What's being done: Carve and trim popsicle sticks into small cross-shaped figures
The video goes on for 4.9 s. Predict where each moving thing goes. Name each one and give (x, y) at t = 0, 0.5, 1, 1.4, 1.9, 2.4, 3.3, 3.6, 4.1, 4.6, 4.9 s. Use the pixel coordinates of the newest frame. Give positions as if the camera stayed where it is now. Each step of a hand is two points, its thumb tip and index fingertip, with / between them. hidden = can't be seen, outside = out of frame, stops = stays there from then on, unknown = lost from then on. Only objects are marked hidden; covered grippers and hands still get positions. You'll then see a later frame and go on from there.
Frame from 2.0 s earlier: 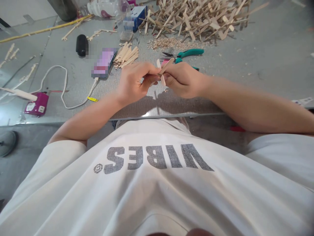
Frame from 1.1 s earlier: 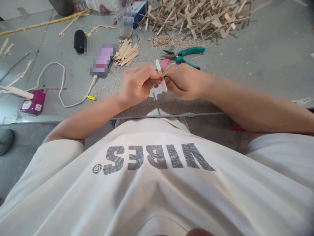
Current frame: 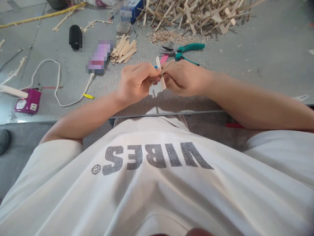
crossed popsicle stick figure: (161, 71) (166, 62) (164, 68) (164, 67) (161, 69) (160, 71) (161, 65) (160, 64) (159, 64) (159, 58) (160, 60)
left hand: (158, 72)/(157, 80) (162, 70)/(160, 77) (157, 76)/(156, 79) (160, 76)/(153, 83) (160, 76)/(151, 86) (160, 78)/(150, 90) (161, 71)/(152, 86) (158, 69)/(153, 83) (160, 67)/(154, 81) (159, 57)/(155, 66) (152, 53)/(151, 59)
right hand: (162, 79)/(160, 84) (168, 69)/(157, 75) (166, 73)/(170, 81) (166, 77)/(170, 80) (165, 74)/(163, 82) (163, 78)/(166, 85) (168, 69)/(160, 79) (168, 65)/(157, 60) (154, 79)/(159, 74) (155, 66)/(160, 73) (161, 60)/(158, 66)

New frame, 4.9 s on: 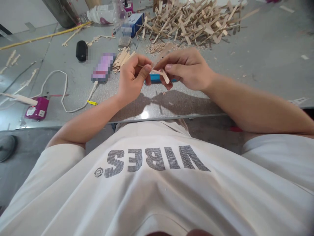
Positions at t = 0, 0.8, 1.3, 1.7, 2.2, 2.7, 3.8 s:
crossed popsicle stick figure: (158, 69) (152, 64) (147, 62) (142, 58) (142, 57) (150, 67) (156, 80)
blue utility knife: (159, 78) (159, 78) (158, 78) (204, 26) (191, 24) hidden (172, 69)
left hand: (150, 64)/(150, 68) (141, 58)/(150, 61) (142, 54)/(139, 64) (138, 54)/(135, 65) (139, 56)/(134, 63) (150, 60)/(146, 71) (157, 70)/(152, 80)
right hand: (158, 70)/(156, 75) (166, 44)/(177, 49) (155, 87)/(159, 79) (178, 39)/(193, 29) (213, 12)/(202, 22) unknown

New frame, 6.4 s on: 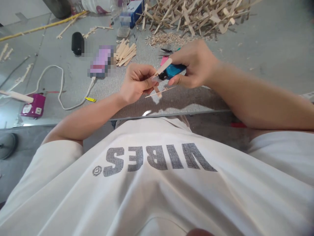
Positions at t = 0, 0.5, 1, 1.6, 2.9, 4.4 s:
crossed popsicle stick figure: (157, 81) (158, 81) (159, 73) (160, 69) (155, 63) (157, 68)
blue utility knife: (173, 71) (176, 70) (173, 69) (172, 69) (174, 81) (174, 81)
teal-handled pliers: (174, 51) (174, 51) hidden hidden (183, 43) (184, 57)
left hand: (171, 75)/(155, 86) (172, 75)/(154, 86) (171, 66)/(155, 78) (169, 66)/(159, 73) (149, 61)/(149, 67) (157, 64)/(156, 69)
right hand: (168, 84)/(171, 77) (171, 83)/(183, 69) unknown

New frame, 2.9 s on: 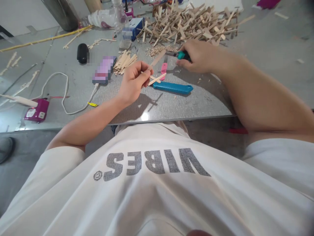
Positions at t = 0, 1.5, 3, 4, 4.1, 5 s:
crossed popsicle stick figure: (155, 73) (157, 77) (156, 79) (153, 70) (154, 73) (158, 78)
teal-handled pliers: (181, 55) (181, 68) (180, 75) (183, 58) (180, 62) (183, 67)
left hand: (149, 70)/(149, 76) (156, 73)/(156, 78) (157, 77)/(151, 80) (151, 66)/(150, 74) (151, 70)/(152, 76) (158, 77)/(154, 83)
right hand: (176, 64)/(178, 59) (173, 80)/(171, 72) (175, 86)/(182, 86) (174, 70)/(173, 63) (172, 75)/(171, 68) (177, 76)/(172, 70)

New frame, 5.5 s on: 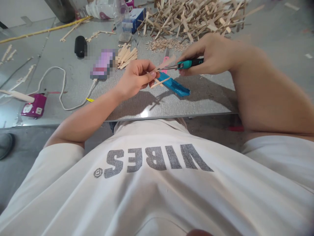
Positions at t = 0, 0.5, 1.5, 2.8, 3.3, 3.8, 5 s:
crossed popsicle stick figure: (159, 74) (160, 76) (159, 78) hidden hidden hidden (154, 69)
teal-handled pliers: (184, 65) (185, 67) hidden (179, 58) (180, 58) (180, 58) (190, 52)

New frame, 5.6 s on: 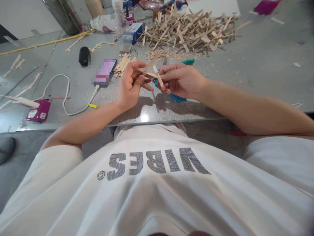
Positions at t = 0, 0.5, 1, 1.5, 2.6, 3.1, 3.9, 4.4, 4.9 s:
crossed popsicle stick figure: (154, 75) (154, 73) (155, 74) (153, 74) (156, 81) (156, 82) (156, 83) stops
left hand: (145, 75)/(143, 68) (145, 74)/(141, 67) (146, 81)/(143, 73) (144, 80)/(141, 73) (151, 89)/(151, 81) (152, 92)/(153, 82) (152, 92)/(154, 84) (153, 93)/(152, 87) (154, 90)/(153, 89)
right hand: (155, 80)/(160, 80) (156, 78)/(161, 80) (159, 78)/(164, 81) (154, 77)/(159, 82) (155, 84)/(161, 90) (154, 84)/(159, 92) (153, 86)/(157, 94) (149, 90)/(156, 94) (154, 89)/(158, 94)

